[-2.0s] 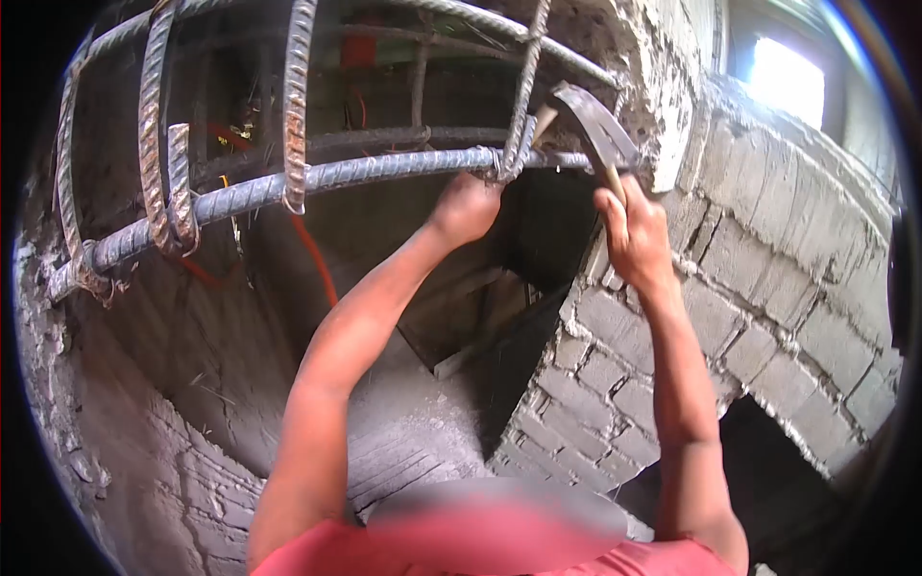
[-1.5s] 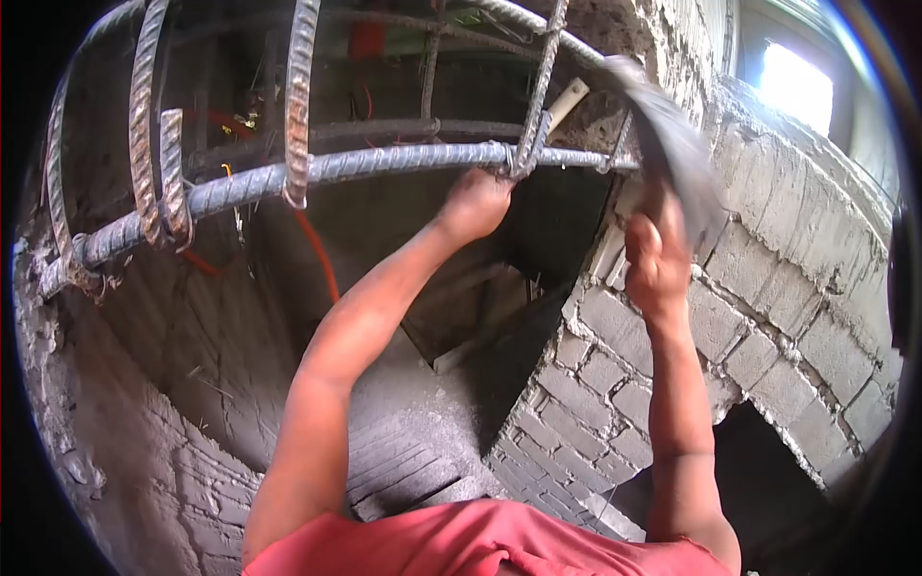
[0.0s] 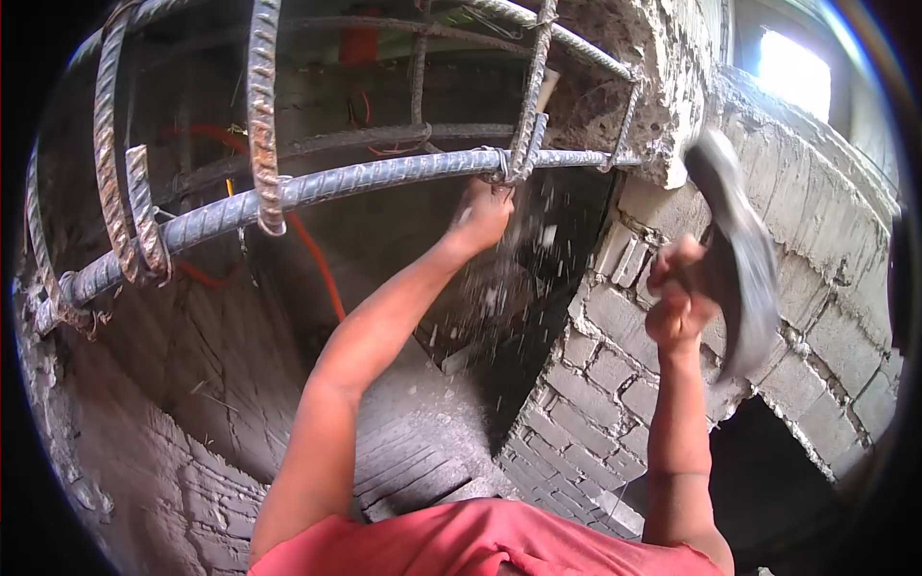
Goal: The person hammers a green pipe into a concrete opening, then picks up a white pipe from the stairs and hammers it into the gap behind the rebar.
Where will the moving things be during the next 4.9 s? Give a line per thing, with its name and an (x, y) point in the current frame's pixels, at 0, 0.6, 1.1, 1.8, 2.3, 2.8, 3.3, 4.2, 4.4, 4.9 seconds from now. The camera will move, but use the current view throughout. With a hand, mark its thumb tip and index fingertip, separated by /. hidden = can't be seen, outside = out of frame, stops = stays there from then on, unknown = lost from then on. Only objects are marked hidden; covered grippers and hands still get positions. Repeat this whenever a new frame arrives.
claw hammer with wooden handle: (720, 271) (636, 374) (698, 368) (699, 243) (739, 339) (705, 249) (619, 187) (635, 182) (803, 334) (720, 233)
white pipe with nail tip: (533, 118) (535, 180) (549, 165) (553, 152) (553, 151) (551, 144) stops
left hand: (515, 174)/(508, 182) (514, 209)/(505, 233) (517, 194)/(496, 217) (510, 183)/(505, 187) (502, 181)/(501, 181) (505, 181)/(506, 181) (503, 183)/(500, 184) (511, 186)/(507, 180) (508, 180)/(504, 179) (509, 178)/(502, 180)
right hand: (678, 287)/(662, 273) (613, 399)/(593, 394) (649, 339)/(626, 296) (656, 270)/(630, 277) (654, 267)/(638, 270) (636, 236)/(640, 243) (620, 209)/(627, 222) (633, 213)/(641, 225) (712, 232)/(689, 250) (676, 225)/(665, 225)

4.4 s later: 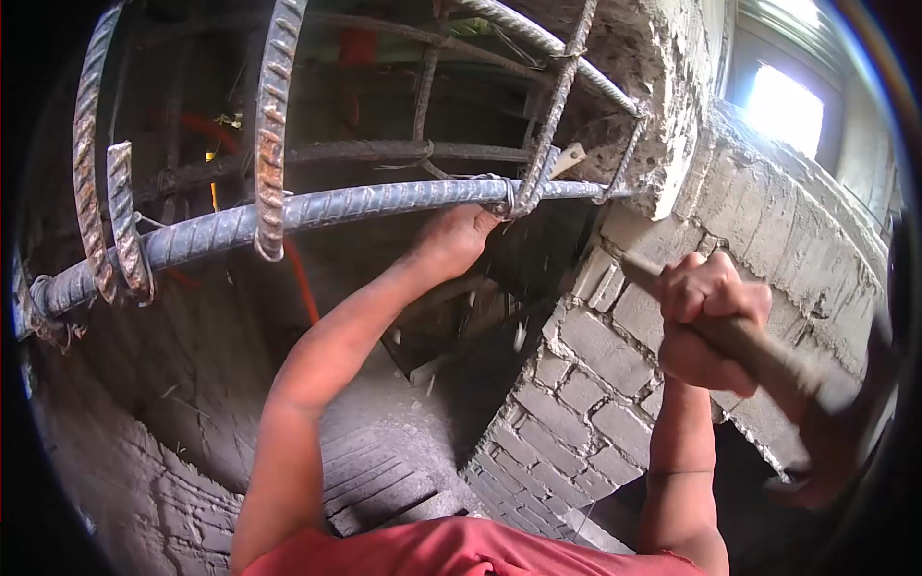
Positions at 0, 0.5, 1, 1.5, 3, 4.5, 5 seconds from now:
claw hammer with wooden handle: (785, 377) (712, 277) (625, 198) (625, 449) (572, 427) (702, 376) (716, 361)
white pipe with nail tip: (553, 168) (550, 170) (549, 170) (517, 165) (522, 183) (556, 162) (516, 152)
left hand: (503, 205)/(498, 202) (505, 204)/(496, 203) (500, 196)/(489, 195) (492, 221)/(475, 236) (490, 229)/(480, 250) (499, 193)/(498, 195) (484, 190)/(471, 216)
right hand: (708, 278)/(682, 292) (671, 267)/(659, 264) (631, 231)/(638, 250) (599, 468)/(576, 439) (564, 454)/(537, 445) (635, 323)/(611, 309) (674, 390)/(646, 329)

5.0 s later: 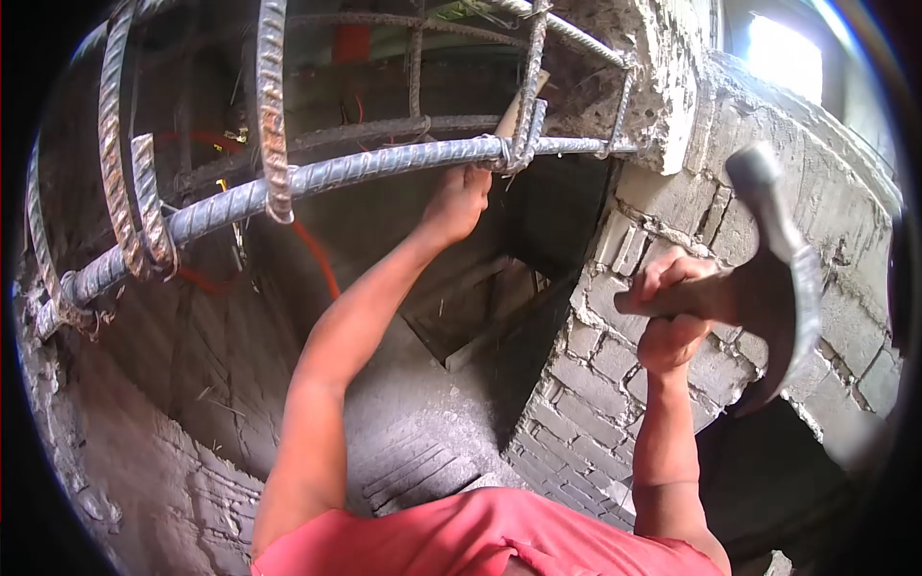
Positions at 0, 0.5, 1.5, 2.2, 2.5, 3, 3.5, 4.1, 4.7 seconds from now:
claw hammer with wooden handle: (735, 295) (758, 280) (658, 158) (721, 313) (657, 334) (609, 405) (602, 400) (615, 387) (610, 408)
white pipe with nail tip: (513, 118) (519, 124) (543, 115) (541, 142) (522, 140) (461, 216) (481, 215) (533, 103) (538, 179)
left hand: (488, 159)/(479, 186) (493, 162)/(487, 190) (502, 157)/(490, 169) (508, 178)/(491, 206) (501, 188)/(480, 196) (460, 254)/(457, 264) (484, 241)/(472, 243) (524, 159)/(517, 185) (542, 228)/(533, 241)
right hand: (694, 326)/(661, 272) (687, 300)/(684, 244) (660, 189)/(660, 187) (681, 329)/(673, 291) (631, 357)/(618, 336) (597, 424)/(574, 409) (599, 418)/(578, 414) (618, 404)/(596, 403) (606, 429)/(582, 415)

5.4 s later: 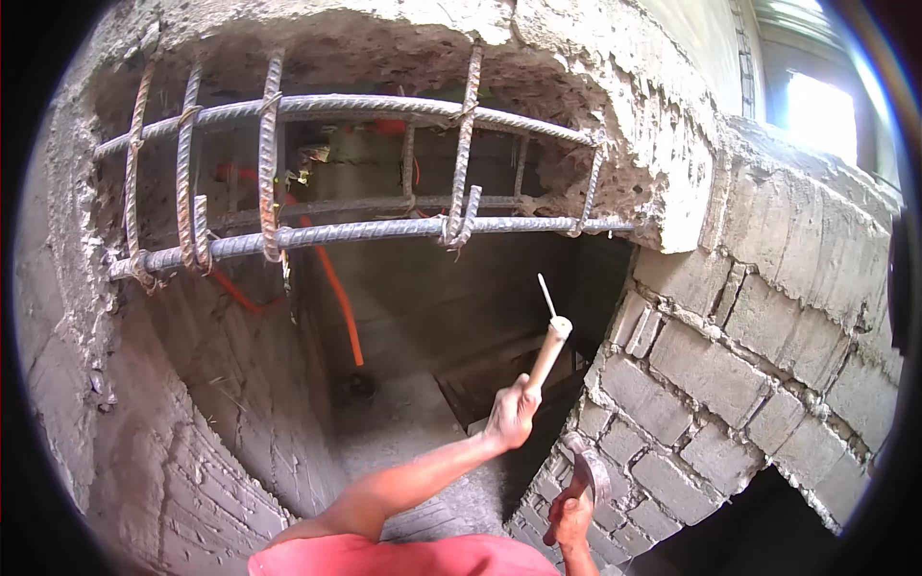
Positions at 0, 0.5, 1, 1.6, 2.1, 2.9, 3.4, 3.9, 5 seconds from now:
claw hammer with wooden handle: (576, 487) (734, 337) (689, 215) (718, 224) (715, 237) (771, 156) (815, 175) (865, 227) (823, 272)
white pipe with nail tip: (545, 360) (574, 177) (603, 165) (613, 166) (596, 166) (594, 141) stops
left hand: (531, 384)/(532, 391) (575, 236)/(573, 256) (605, 222)/(616, 253) (619, 215)/(637, 235) (600, 212)/(619, 238) (609, 193)/(630, 231) (603, 194)/(624, 238) (595, 198)/(614, 241) (598, 192)/(622, 241)
right hand: (576, 495)/(562, 491) (709, 363)/(683, 322) (690, 249)/(663, 234) (705, 266)/(683, 236) (688, 286)/(666, 233) (750, 225)/(700, 185) (775, 243)/(716, 214) (820, 229)/(734, 180) (724, 267)/(714, 206)

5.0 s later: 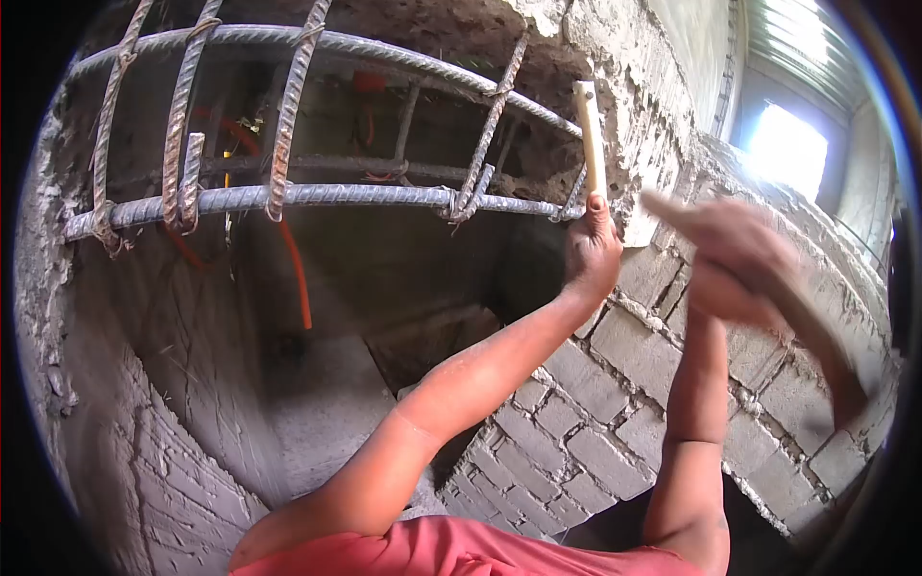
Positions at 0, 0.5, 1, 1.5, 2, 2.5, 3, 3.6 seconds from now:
claw hammer with wooden handle: (785, 300) (736, 227) (653, 163) (740, 345) (747, 314) (697, 204) (771, 286) (772, 258)
white pipe with nail tip: (591, 141) (592, 141) (588, 143) (576, 174) (572, 148) (585, 151) (584, 146) (594, 139)
left hand: (595, 189)/(604, 235) (594, 191)/(605, 237) (580, 189)/(590, 236) (574, 219)/(568, 249) (571, 202)/(573, 233) (587, 200)/(598, 226) (589, 198)/(606, 233) (610, 188)/(629, 218)
right hand: (709, 280)/(705, 229) (715, 243)/(684, 222) (654, 212)/(644, 209) (716, 354)/(693, 285) (725, 324)/(701, 275) (693, 238)/(658, 229) (745, 300)/(699, 238) (712, 235)/(699, 201)

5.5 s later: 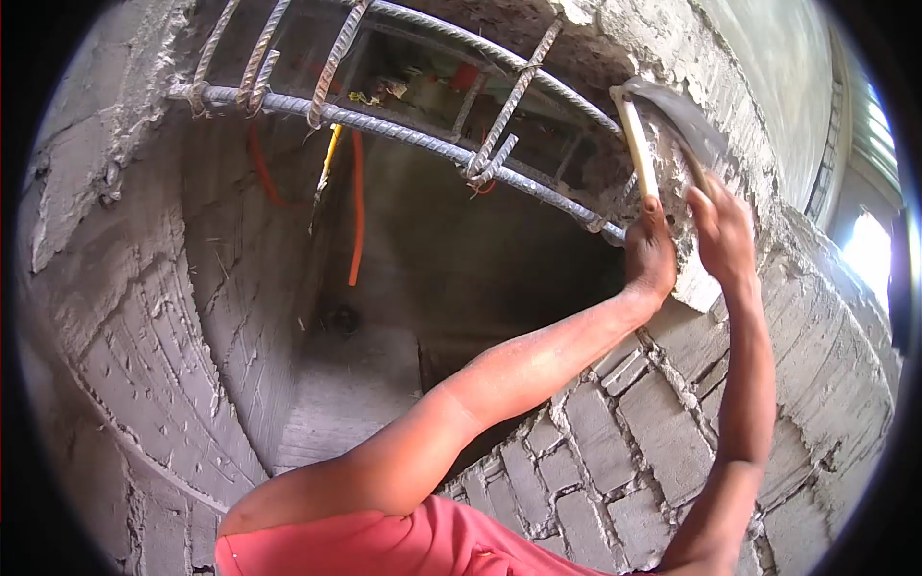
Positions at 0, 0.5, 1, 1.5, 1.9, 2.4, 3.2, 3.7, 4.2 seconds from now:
claw hammer with wooden handle: (694, 161) (845, 382) (818, 364) (680, 183) (730, 262) (734, 227) (794, 287) (838, 287) (796, 357)
white pipe with nail tip: (637, 147) (661, 165) (647, 156) (618, 137) (639, 154) (634, 145) (630, 141) (622, 133) (627, 163)
left hand: (645, 195)/(663, 232) (654, 219)/(655, 246) (639, 205)/(638, 238) (611, 194)/(613, 237) (628, 207)/(625, 245) (625, 200)/(627, 245) (622, 194)/(627, 244) (613, 183)/(618, 242) (611, 212)/(607, 257)
right hand: (717, 197)/(707, 208) (825, 444)/(842, 325) (776, 365)/(778, 294) (668, 205)/(653, 212) (703, 267)/(692, 233) (690, 211)/(679, 220) (768, 281)/(731, 243) (773, 227)/(734, 215) (745, 338)/(720, 320)

